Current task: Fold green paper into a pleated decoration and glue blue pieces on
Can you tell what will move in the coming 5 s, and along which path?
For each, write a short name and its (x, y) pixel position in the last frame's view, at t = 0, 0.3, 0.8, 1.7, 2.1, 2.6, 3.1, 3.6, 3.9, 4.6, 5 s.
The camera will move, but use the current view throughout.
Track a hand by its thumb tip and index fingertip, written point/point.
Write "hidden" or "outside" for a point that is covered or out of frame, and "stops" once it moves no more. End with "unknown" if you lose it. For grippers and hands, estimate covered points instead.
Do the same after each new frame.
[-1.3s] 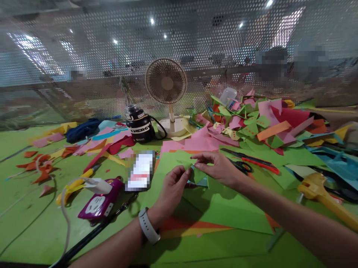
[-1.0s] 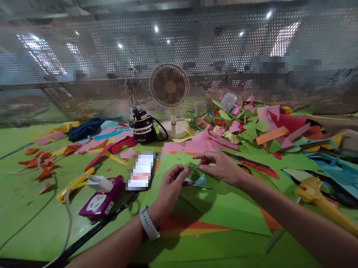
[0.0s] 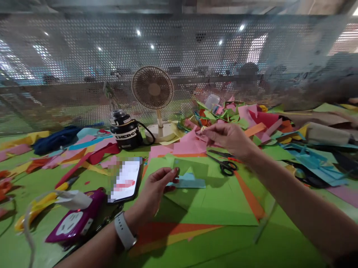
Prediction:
folded green paper strip: (190, 168) (187, 166) (188, 170) (187, 171) (183, 166) (183, 166) stops
yellow hot glue gun: (289, 180) (289, 180) (295, 185) (269, 164) (204, 177) (206, 177) (205, 177) (206, 176) (205, 177) (204, 182) (204, 185)
left hand: (180, 170)/(175, 175) (175, 169)/(171, 175) (179, 175)/(174, 177) (178, 174)/(174, 178) (178, 173)/(174, 178) (179, 174)/(175, 179) (179, 175)/(176, 180) (180, 176)/(177, 180) stops
right hand: (199, 134)/(201, 139) (225, 142)/(243, 156) (304, 199)/(301, 185) (262, 167)/(259, 176) (195, 189)/(196, 189) (197, 189)/(195, 186) (197, 188)/(197, 192) (197, 189)/(196, 188) (196, 189)/(196, 188) unknown

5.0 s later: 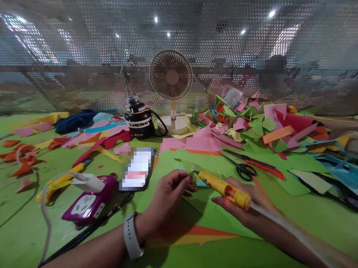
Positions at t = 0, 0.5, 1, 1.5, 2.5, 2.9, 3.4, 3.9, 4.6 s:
folded green paper strip: (201, 168) (199, 165) (197, 164) (191, 159) (182, 154) (182, 156) (189, 160) (209, 172) (208, 172)
yellow hot glue gun: (227, 191) (283, 182) (323, 204) (327, 204) (319, 199) stops
left hand: (197, 178)/(193, 182) (189, 171)/(184, 171) (187, 169)/(181, 168) (182, 164)/(176, 164) (174, 157)/(171, 159) (175, 158)/(172, 160) (182, 161)/(179, 164) (205, 174)/(201, 178) (207, 178)/(206, 181)
right hand: (215, 198)/(220, 196) (269, 192)/(278, 179) (330, 216)/(321, 203) (332, 213)/(329, 204) (191, 189)/(188, 168) (195, 176)/(193, 170) (231, 157)/(219, 157) (226, 163)/(209, 158) (206, 191)/(201, 167)

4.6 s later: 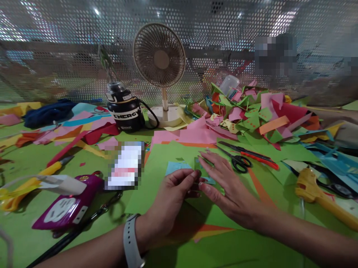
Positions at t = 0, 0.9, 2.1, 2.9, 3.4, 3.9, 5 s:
folded green paper strip: (203, 167) (207, 173) (209, 175) (206, 174) (205, 175) (205, 175) (207, 165)
tiny blue paper piece: hidden (205, 174) (204, 174) (204, 175) (203, 176) (202, 176) (206, 165)
left hand: (202, 174)/(201, 177) (205, 178)/(202, 181) (207, 179)/(199, 184) (207, 179)/(199, 184) (208, 182)/(198, 184) (208, 182)/(198, 186) (191, 166)/(193, 171)
right hand: (201, 188)/(195, 162) (211, 173)/(202, 157) (208, 175)/(201, 159) (207, 174)/(200, 160) (208, 174)/(200, 161) (210, 173)/(201, 160) (214, 164)/(207, 153)

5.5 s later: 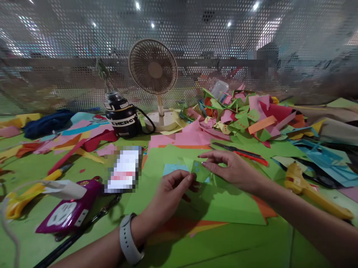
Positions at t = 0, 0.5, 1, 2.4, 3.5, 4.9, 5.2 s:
folded green paper strip: (201, 170) (205, 172) (206, 176) (192, 166) (191, 163) stops
yellow hot glue gun: (304, 185) (304, 185) (304, 185) (324, 166) (235, 178) stops
tiny blue paper piece: (197, 169) (201, 170) (198, 171) (192, 163) (190, 159) stops
left hand: (198, 177)/(196, 185) (198, 180)/(199, 189) (198, 180)/(197, 190) (197, 175)/(192, 179) stops
right hand: (201, 165)/(196, 159) (197, 173)/(202, 174) (204, 159)/(209, 168) (309, 176)/(307, 174) (219, 190)/(219, 194) (218, 190)/(213, 189) (218, 190)/(213, 190)

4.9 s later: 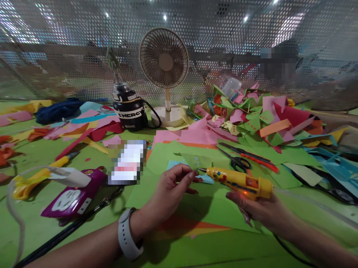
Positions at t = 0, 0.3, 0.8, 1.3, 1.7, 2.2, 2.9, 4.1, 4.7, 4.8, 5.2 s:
folded green paper strip: (197, 163) (197, 162) (198, 162) (200, 163) (194, 161) (189, 156) (183, 147) (174, 145) (190, 154) (195, 158) (202, 163)
yellow hot glue gun: (243, 183) (244, 183) (243, 184) (244, 189) (311, 193) (317, 196) (309, 189) stops
tiny blue paper piece: (196, 159) (196, 159) (196, 159) (199, 161) (194, 159) (190, 154) (185, 146) hidden hidden hidden hidden
left hand: (198, 174)/(196, 179) (198, 174)/(196, 178) (199, 174)/(196, 179) (199, 176)/(196, 179) (199, 172)/(192, 174) (197, 170)/(189, 166) (174, 155)/(170, 157) (168, 153)/(166, 156) (182, 160)/(180, 164) (191, 164)/(188, 168) (203, 170)/(201, 174)
right hand: (225, 194)/(218, 191) (224, 194)/(218, 192) (224, 194)/(217, 190) (226, 197)/(227, 197) (282, 197)/(293, 196) (312, 202)/(308, 193) (246, 178)/(238, 168) (180, 171)/(181, 160) (224, 156)/(211, 153) (225, 156)/(212, 151) (210, 178)/(199, 159)

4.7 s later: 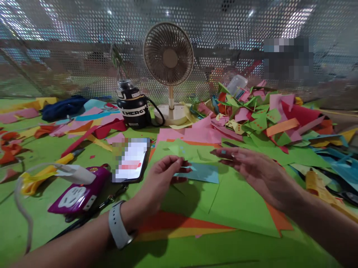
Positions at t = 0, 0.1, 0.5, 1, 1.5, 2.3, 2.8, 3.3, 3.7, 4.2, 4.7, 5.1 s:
folded green paper strip: (195, 153) (200, 157) (208, 163) (206, 164) (206, 165) (210, 171) (208, 174) (207, 173) (208, 173) (210, 172) (211, 165) (203, 173)
tiny blue paper piece: (223, 152) (222, 150) hidden hidden hidden (208, 175) (206, 177) (206, 176) (205, 175) (207, 176) (207, 168) hidden
left hand: (187, 159)/(185, 163) (196, 163)/(193, 168) (209, 170)/(206, 173) (208, 172)/(204, 175) (207, 173)/(207, 177) (217, 184)/(206, 186) (217, 182)/(208, 185) (216, 183)/(210, 185) (215, 181)/(211, 184) (203, 169)/(201, 173) (203, 163)/(201, 170) (207, 170)/(199, 182)
right hand: (231, 156)/(217, 153) (232, 156)/(218, 150) (215, 178)/(204, 158) (205, 189)/(200, 162) (201, 191)/(202, 163) (220, 166)/(211, 154) (218, 168)/(209, 156) (219, 169)/(209, 156) (218, 168)/(209, 156) (219, 166)/(210, 156) (219, 160)/(211, 156) (210, 171)/(203, 161)

